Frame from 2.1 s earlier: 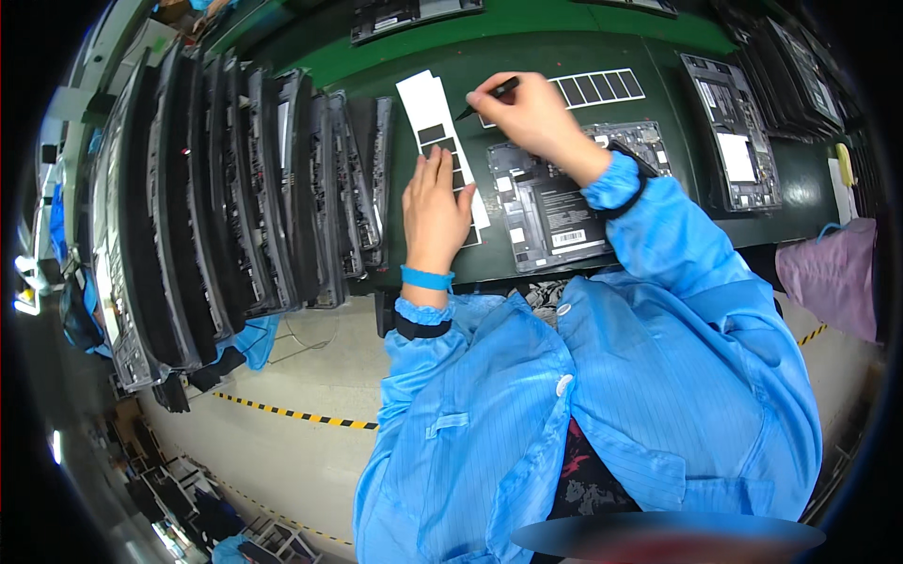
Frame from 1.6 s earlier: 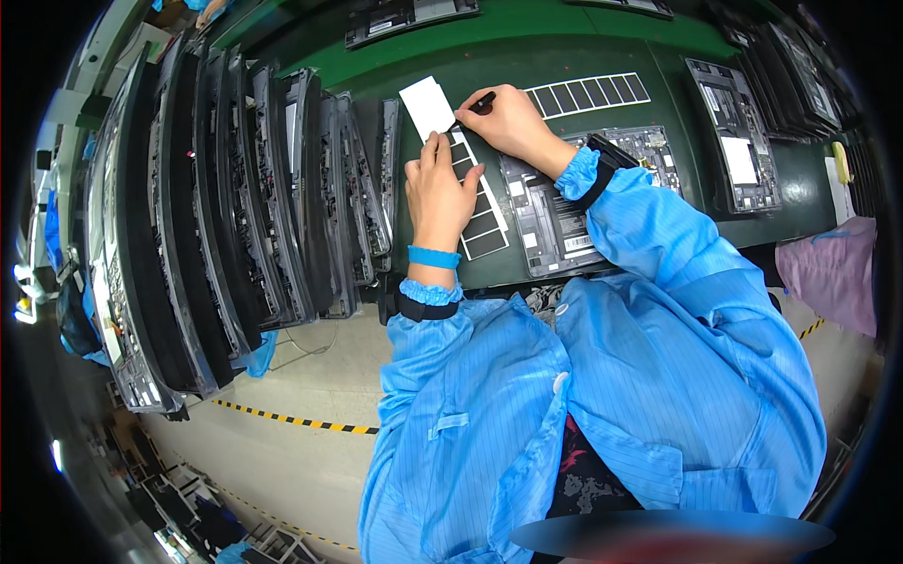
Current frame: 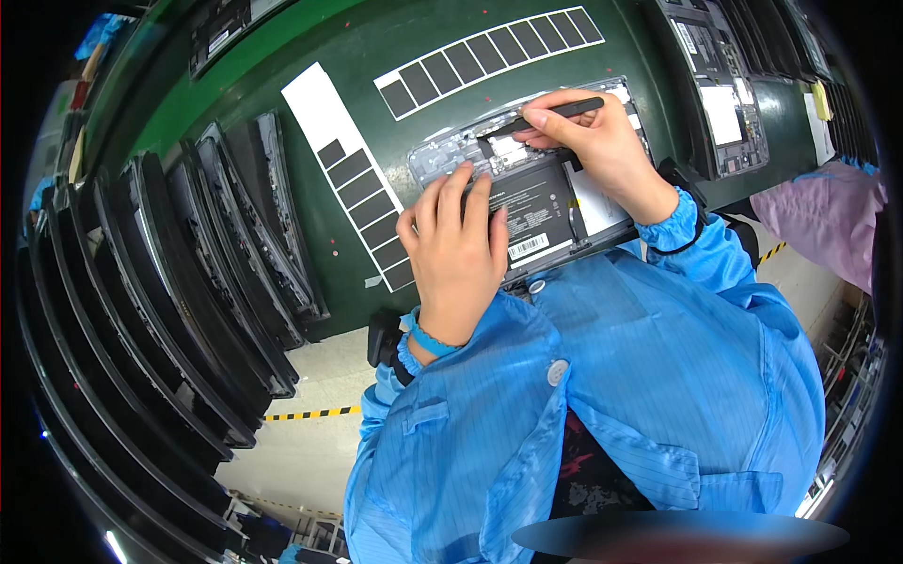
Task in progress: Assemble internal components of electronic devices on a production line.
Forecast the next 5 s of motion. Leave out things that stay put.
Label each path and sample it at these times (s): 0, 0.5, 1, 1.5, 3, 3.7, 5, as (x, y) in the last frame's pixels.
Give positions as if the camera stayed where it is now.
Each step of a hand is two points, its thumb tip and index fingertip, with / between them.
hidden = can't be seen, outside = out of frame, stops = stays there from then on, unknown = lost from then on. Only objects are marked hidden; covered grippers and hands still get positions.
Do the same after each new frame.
black tweezers: (545, 117) (545, 115) (409, 91) (364, 91) (633, 94) (630, 89) (725, 101)
open laptop chassis with battery: (531, 186) (531, 186) (531, 186) (531, 186) (531, 186) (531, 186) (622, 65)
open laptop chassis with battery: (234, 25) (234, 25) (234, 25) (234, 25) (234, 25) (234, 25) (177, 71)
small black adhesive pad: (336, 149) (336, 149) (336, 149) (338, 138) (583, 116) (580, 111) hidden
left hand: (498, 215)/(485, 181) (528, 195)/(481, 145) (376, 177)/(350, 158) (387, 155)/(330, 139) (615, 203)/(612, 167) (618, 202)/(609, 131) (252, 36)/(247, 37)
right hand: (533, 114)/(522, 109) (529, 114)/(518, 107) (386, 102)/(394, 94) (346, 105)/(359, 95) (623, 88)/(624, 80) (614, 86)/(611, 81) (687, 126)/(699, 95)

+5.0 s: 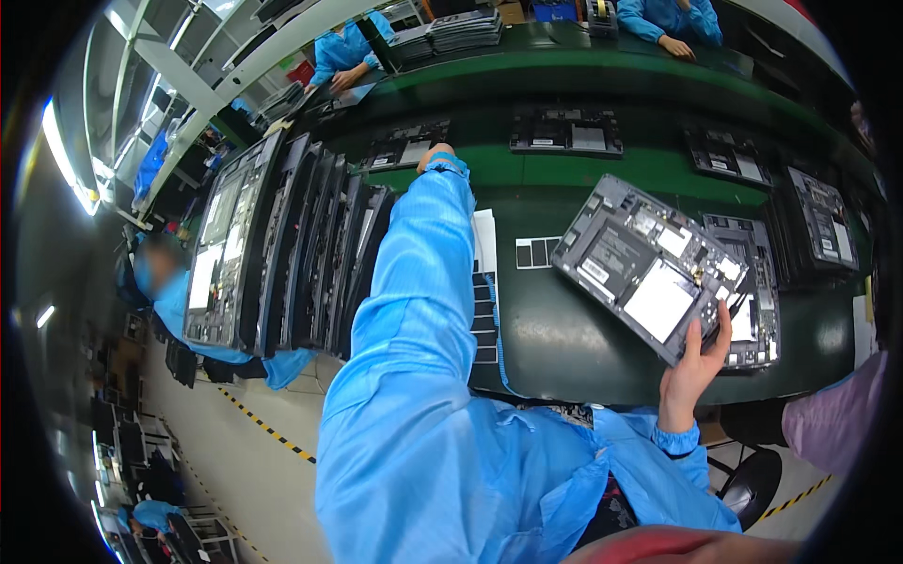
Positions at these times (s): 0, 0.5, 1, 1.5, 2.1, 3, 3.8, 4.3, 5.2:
black tweezers: (734, 302) (711, 300) hidden hidden hidden (560, 235) (565, 233) (566, 234) (648, 273)
open laptop chassis with battery: (652, 268) (625, 271) (543, 155) (414, 151) (504, 156) stops
open laptop chassis with battery: (408, 147) (405, 147) (435, 79) (476, 122) (594, 318) (580, 330) stops
black adhesive strip: hidden hidden hidden hidden hidden hidden (534, 249) (544, 252) (601, 276)
left hand: (463, 162)/(458, 159) (458, 169)/(454, 165) (464, 69)/(459, 77) (504, 174)/(502, 154) (571, 440)/(589, 424) (546, 277)/(537, 251) (549, 280)/(537, 252) (549, 281)/(537, 253) (552, 265)/(548, 263)
right hand: (698, 320)/(717, 299) (688, 316)/(705, 296) (569, 166)/(581, 146) (500, 112)/(493, 104) (672, 300)/(673, 286) (545, 229)/(552, 236) (549, 230)/(556, 234) (550, 228)/(558, 233) (637, 260)/(635, 261)

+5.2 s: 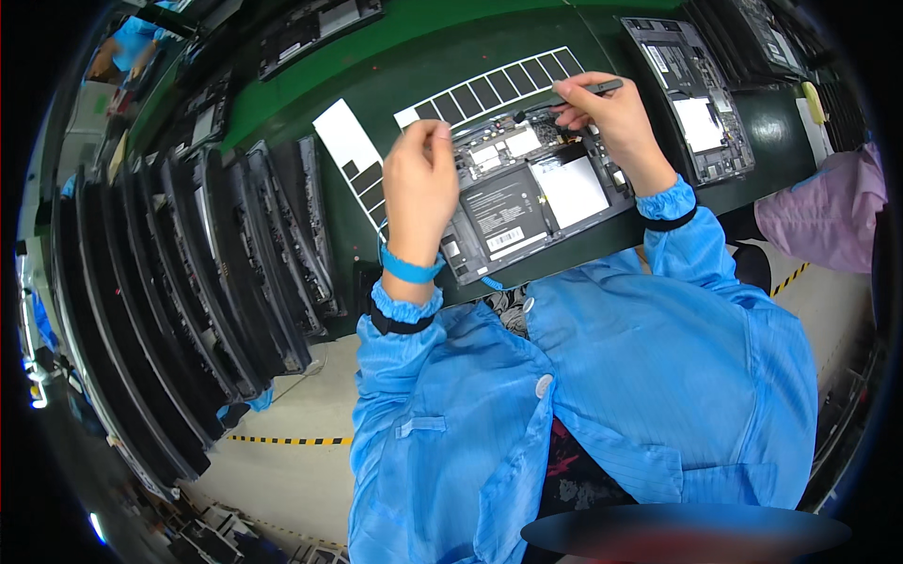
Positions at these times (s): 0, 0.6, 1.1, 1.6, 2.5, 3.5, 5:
black tweezers: (576, 96) (563, 105) (554, 109) (551, 110) (553, 110) (377, 131) (426, 103)
small black adhesive pad: (354, 168) (354, 168) (354, 168) (354, 168) (354, 168) (355, 167) (388, 131)
left hand: (450, 128)/(443, 129) (501, 132)/(495, 144) (497, 132)/(492, 144) (497, 131)/(490, 142) (503, 131)/(487, 145) (398, 179)/(347, 169) (390, 179)/(339, 176)
right hand: (556, 84)/(552, 87) (546, 99)/(539, 101) (537, 102)/(533, 105) (532, 104)/(529, 107) (537, 105)/(533, 107) (361, 139)/(369, 136) (395, 114)/(393, 111)

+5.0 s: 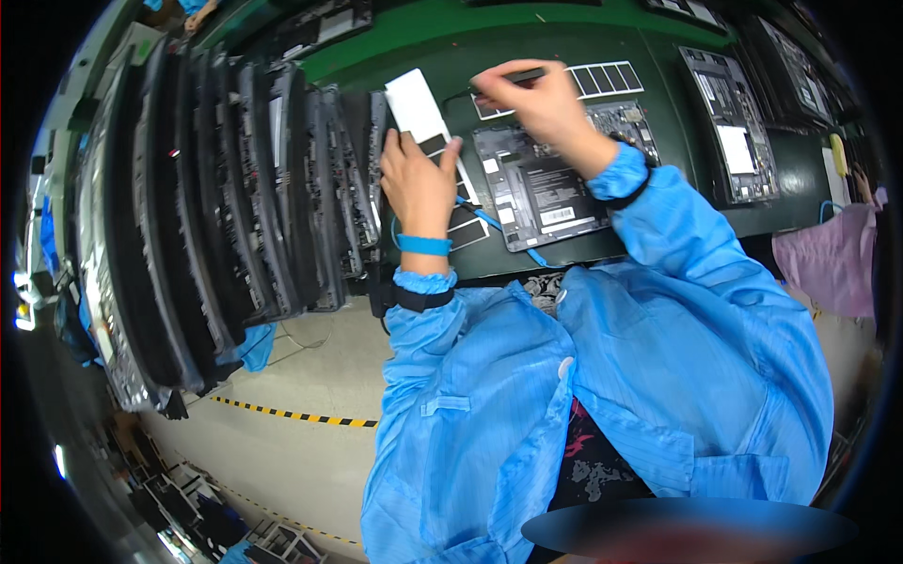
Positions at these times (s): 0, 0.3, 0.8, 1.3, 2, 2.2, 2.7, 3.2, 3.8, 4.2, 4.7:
black tweezers: (511, 79) (594, 114) (580, 119) (578, 121) (450, 97) (449, 98) (453, 99) (659, 99) (655, 128) (640, 141) (633, 129)
small black adhesive pad: (476, 93) (541, 133) (533, 139) (532, 138) hidden hidden hidden hidden hidden hidden hidden
small black adhesive pad: hidden (419, 124) (419, 124) (419, 124) (419, 124) (420, 123) (417, 117) (605, 98) (621, 117) (610, 131) (605, 133)
left hand: (454, 146)/(403, 133) (540, 205)/(530, 178) (546, 202)/(541, 182) (556, 201)/(547, 154) (467, 171)/(439, 142) (465, 172)/(437, 142) (467, 170)/(438, 142) (567, 171)/(553, 144) (631, 205)/(629, 173) (611, 220)/(615, 189) (610, 221)/(615, 191)
right hand: (482, 81)/(477, 80) (581, 110)/(571, 110) (568, 117)/(561, 117) (566, 119)/(559, 119) (436, 100)/(444, 101) (436, 103)/(441, 103) (442, 101)/(445, 99) (644, 94)/(634, 91) (647, 120)/(642, 121) (627, 136)/(623, 136) (622, 126)/(619, 126)

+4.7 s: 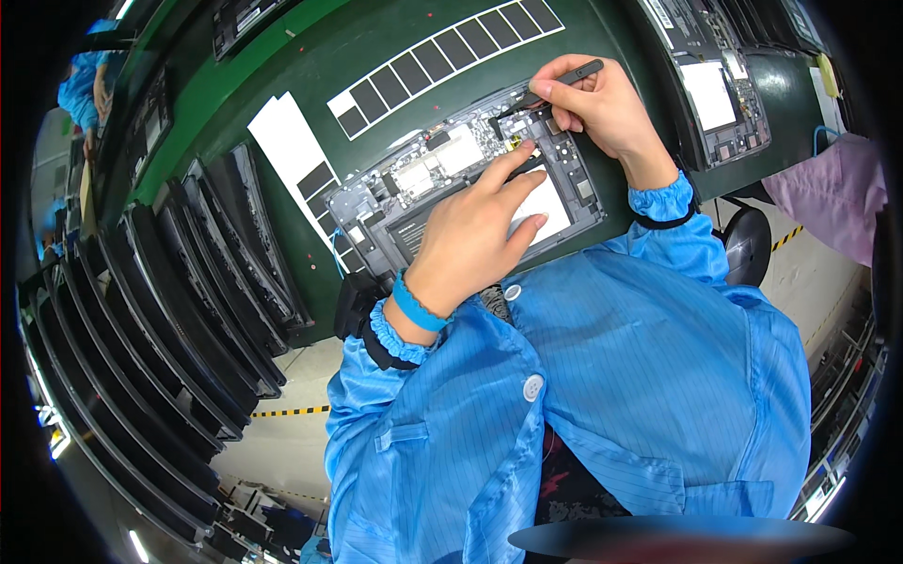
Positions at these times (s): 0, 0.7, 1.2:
black tweezers: (553, 86) (555, 83) (576, 60)
left hand: (536, 222)/(540, 179) (555, 218)/(540, 155) (526, 220)/(509, 159)
right hand: (536, 87)/(534, 85) (538, 86)/(532, 83) (592, 73)/(576, 50)

